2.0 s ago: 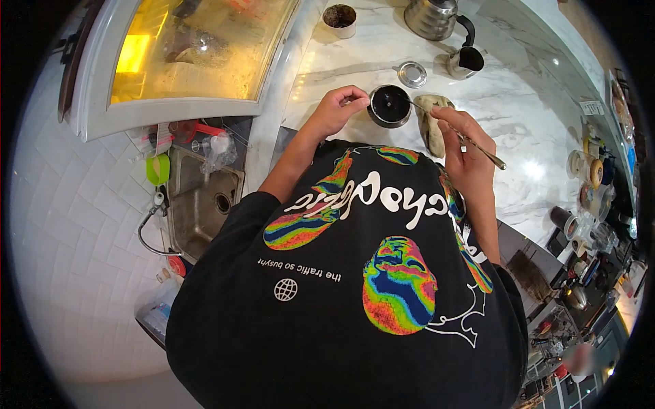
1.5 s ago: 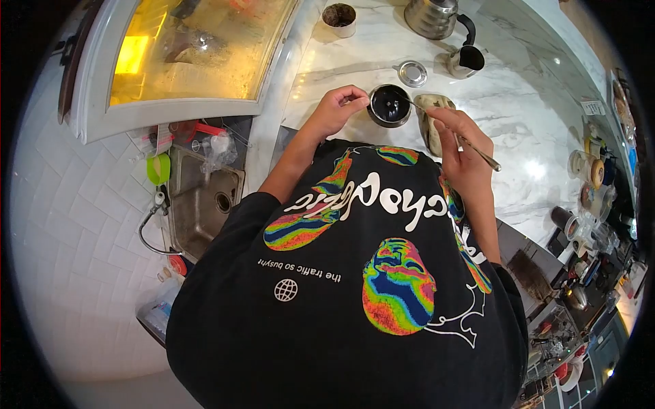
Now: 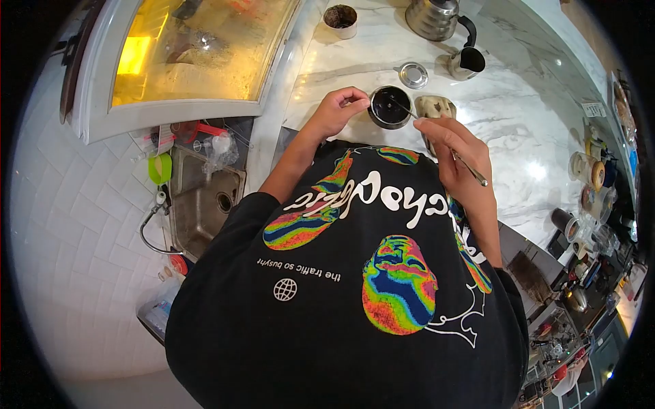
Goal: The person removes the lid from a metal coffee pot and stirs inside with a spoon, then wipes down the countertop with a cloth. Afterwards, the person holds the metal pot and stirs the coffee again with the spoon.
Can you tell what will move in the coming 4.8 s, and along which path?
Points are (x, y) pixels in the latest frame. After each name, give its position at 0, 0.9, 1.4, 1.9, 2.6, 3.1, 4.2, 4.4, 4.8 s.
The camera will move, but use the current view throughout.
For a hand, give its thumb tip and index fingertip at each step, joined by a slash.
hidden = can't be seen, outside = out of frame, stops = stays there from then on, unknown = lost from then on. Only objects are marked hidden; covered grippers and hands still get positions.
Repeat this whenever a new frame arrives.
right hand: (439, 140)/(420, 119) (438, 151)/(419, 128) (434, 152)/(416, 132) (441, 148)/(421, 127) (437, 145)/(421, 127) (439, 145)/(427, 126) (442, 143)/(427, 125) (442, 139)/(431, 120) (443, 139)/(432, 121)

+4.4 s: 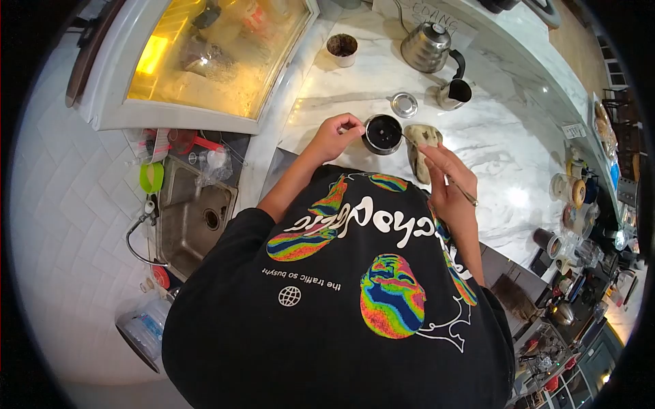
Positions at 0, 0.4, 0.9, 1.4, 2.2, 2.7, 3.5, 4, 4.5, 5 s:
long metal spoon: (433, 163) (432, 162) (427, 171) (423, 172) (421, 177) stops
right hand: (431, 162)/(422, 145) (431, 162)/(422, 145) (425, 173)/(414, 157) (424, 171)/(413, 156) (420, 174)/(410, 161) (421, 178)/(412, 166) (420, 181)/(411, 169) (424, 180)/(416, 168) (423, 178)/(412, 168) (418, 178)/(411, 168)

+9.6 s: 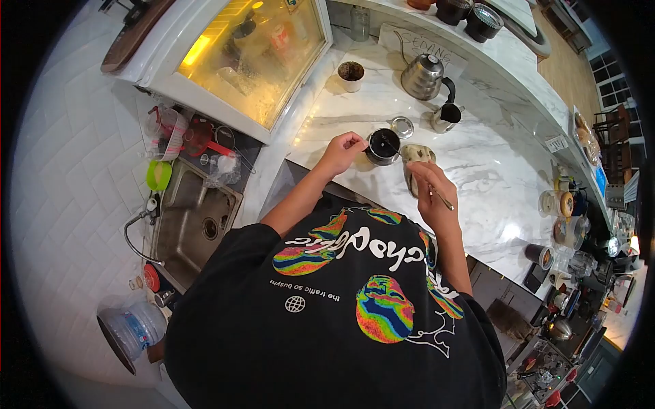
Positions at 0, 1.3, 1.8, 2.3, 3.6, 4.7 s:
long metal spoon: (420, 175) (415, 175) (413, 180) (433, 189) (464, 135) (466, 144)
left hand: (366, 144)/(365, 147) (367, 146)/(366, 148) (369, 146)/(363, 149) (364, 152)/(366, 142) (377, 164)/(381, 133) (357, 156)/(363, 131)
right hand: (419, 174)/(411, 164) (411, 172)/(405, 157) (407, 172)/(402, 155) (420, 172)/(424, 158) (463, 125)/(464, 122) (397, 140)/(399, 108)

